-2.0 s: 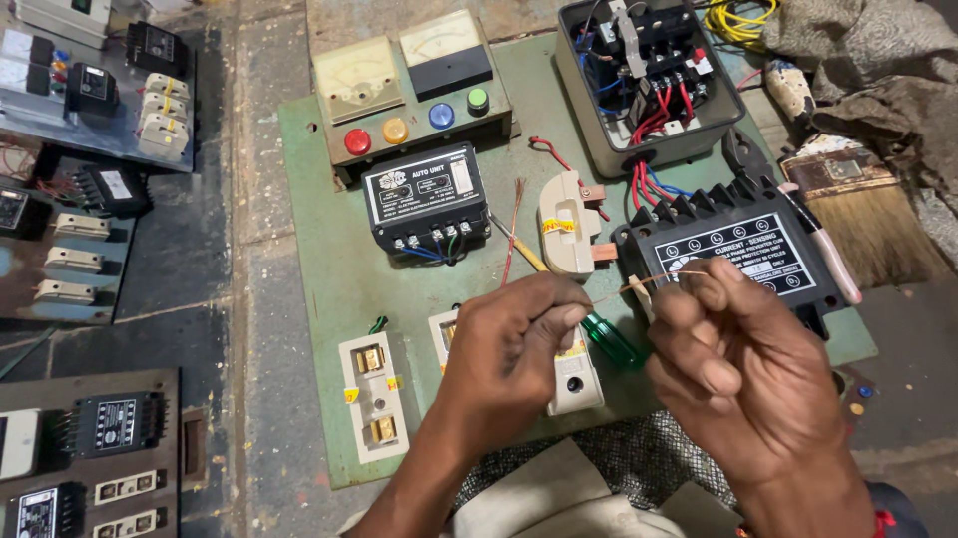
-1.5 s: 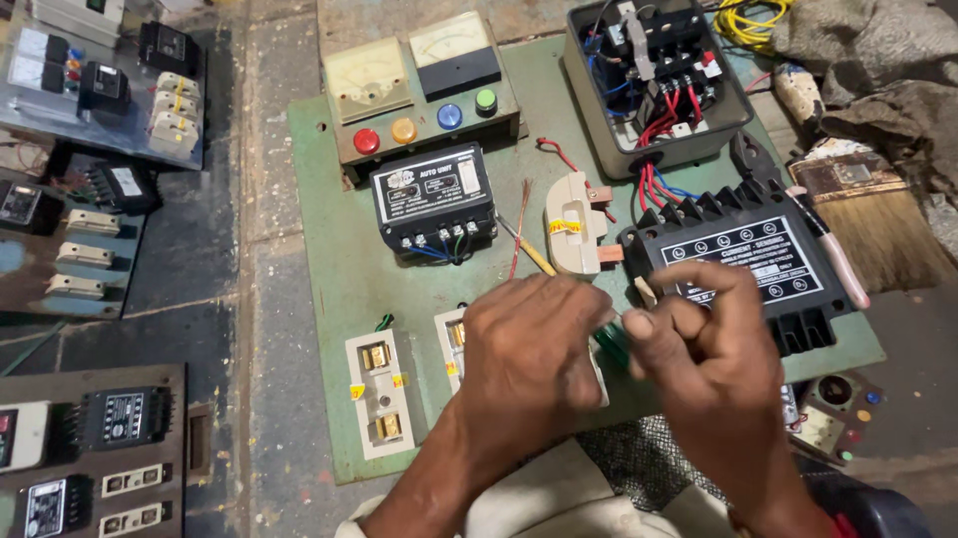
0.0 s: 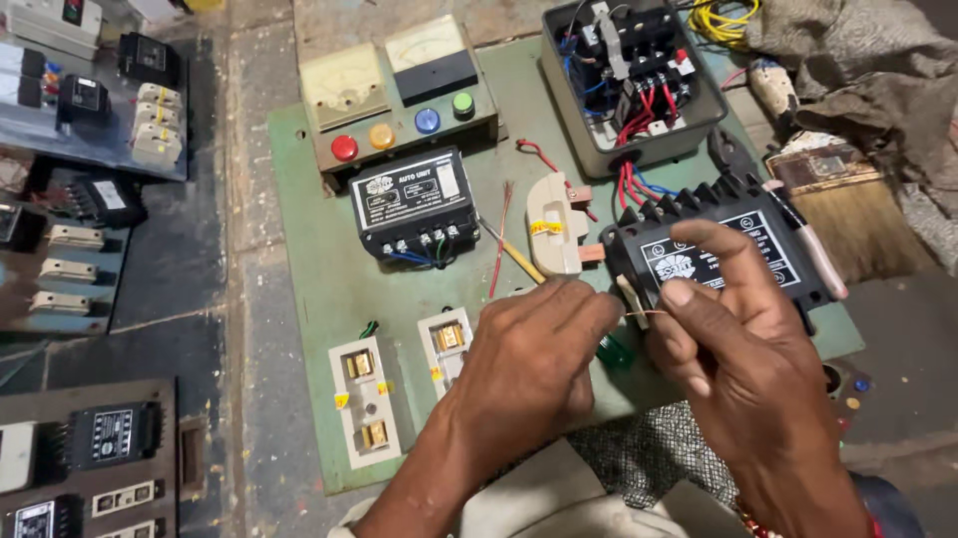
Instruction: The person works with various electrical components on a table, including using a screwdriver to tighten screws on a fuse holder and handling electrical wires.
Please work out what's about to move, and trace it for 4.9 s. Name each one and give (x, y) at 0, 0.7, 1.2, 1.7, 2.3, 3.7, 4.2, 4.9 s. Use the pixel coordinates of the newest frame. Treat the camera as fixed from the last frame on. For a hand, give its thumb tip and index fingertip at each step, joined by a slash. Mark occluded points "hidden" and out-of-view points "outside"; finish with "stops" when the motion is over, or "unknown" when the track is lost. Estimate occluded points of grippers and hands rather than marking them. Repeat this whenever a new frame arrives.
thin bare copper wire: (641, 312) (632, 302) (643, 311) hidden hidden (707, 302) hidden hidden
left hand: (582, 339)/(601, 324) (562, 324)/(577, 298) (598, 354)/(601, 325) (606, 353)/(613, 330) (645, 371)/(645, 349) (643, 388)/(644, 358) (660, 368)/(660, 359) (672, 358)/(726, 302)
right hand: (677, 289)/(672, 239) (705, 331)/(666, 278) (754, 273)/(722, 198) (666, 293)/(683, 226) (779, 285)/(774, 202) (795, 288)/(771, 211) (683, 306)/(710, 230) (738, 312)/(771, 236)

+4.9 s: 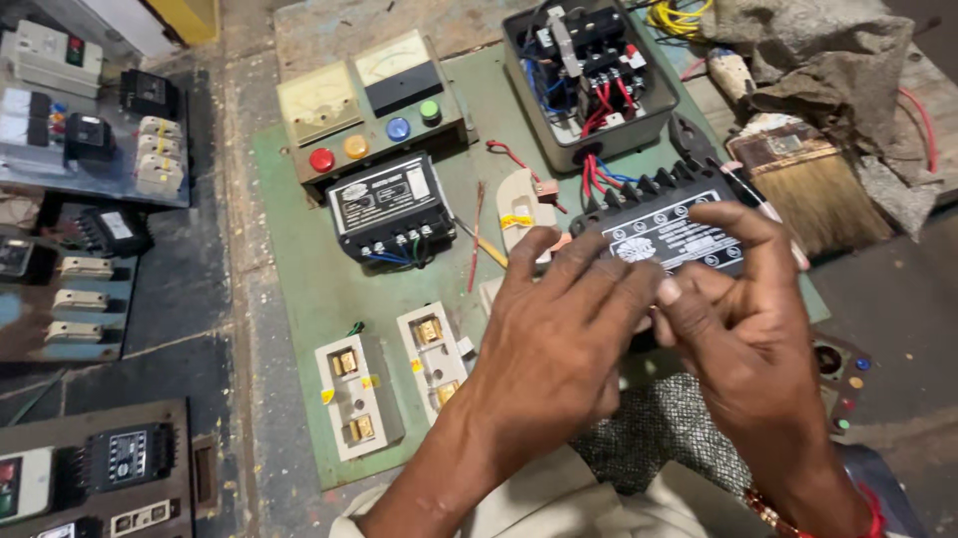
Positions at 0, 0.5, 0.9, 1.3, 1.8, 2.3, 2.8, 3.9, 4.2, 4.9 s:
thin bare copper wire: hidden hidden hidden hidden (648, 299) (658, 309) hidden hidden (666, 345) (663, 319)
left hand: (604, 333)/(640, 275) (612, 363)/(629, 333) (628, 365)/(638, 346) (618, 351)/(632, 338) (621, 348)/(634, 328) (610, 352)/(622, 333) (617, 354)/(626, 336) (622, 359)/(612, 355) (611, 337)/(611, 331) (599, 351)/(607, 332)
right hand: (669, 287)/(697, 215) (731, 293)/(720, 224) (728, 274)/(695, 215) (729, 296)/(697, 235) (661, 288)/(676, 226) (727, 292)/(699, 223) (657, 296)/(664, 238) (744, 318)/(712, 262) (705, 335)/(691, 281) (739, 283)/(711, 238)

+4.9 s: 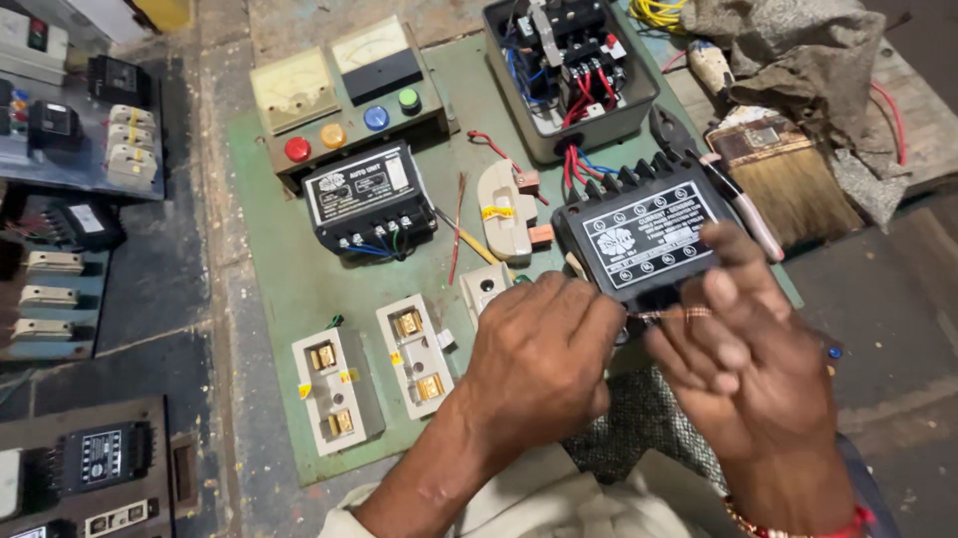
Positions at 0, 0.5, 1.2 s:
right hand: (726, 278)/(700, 233) (760, 286)/(723, 232) (664, 304)/(663, 260)

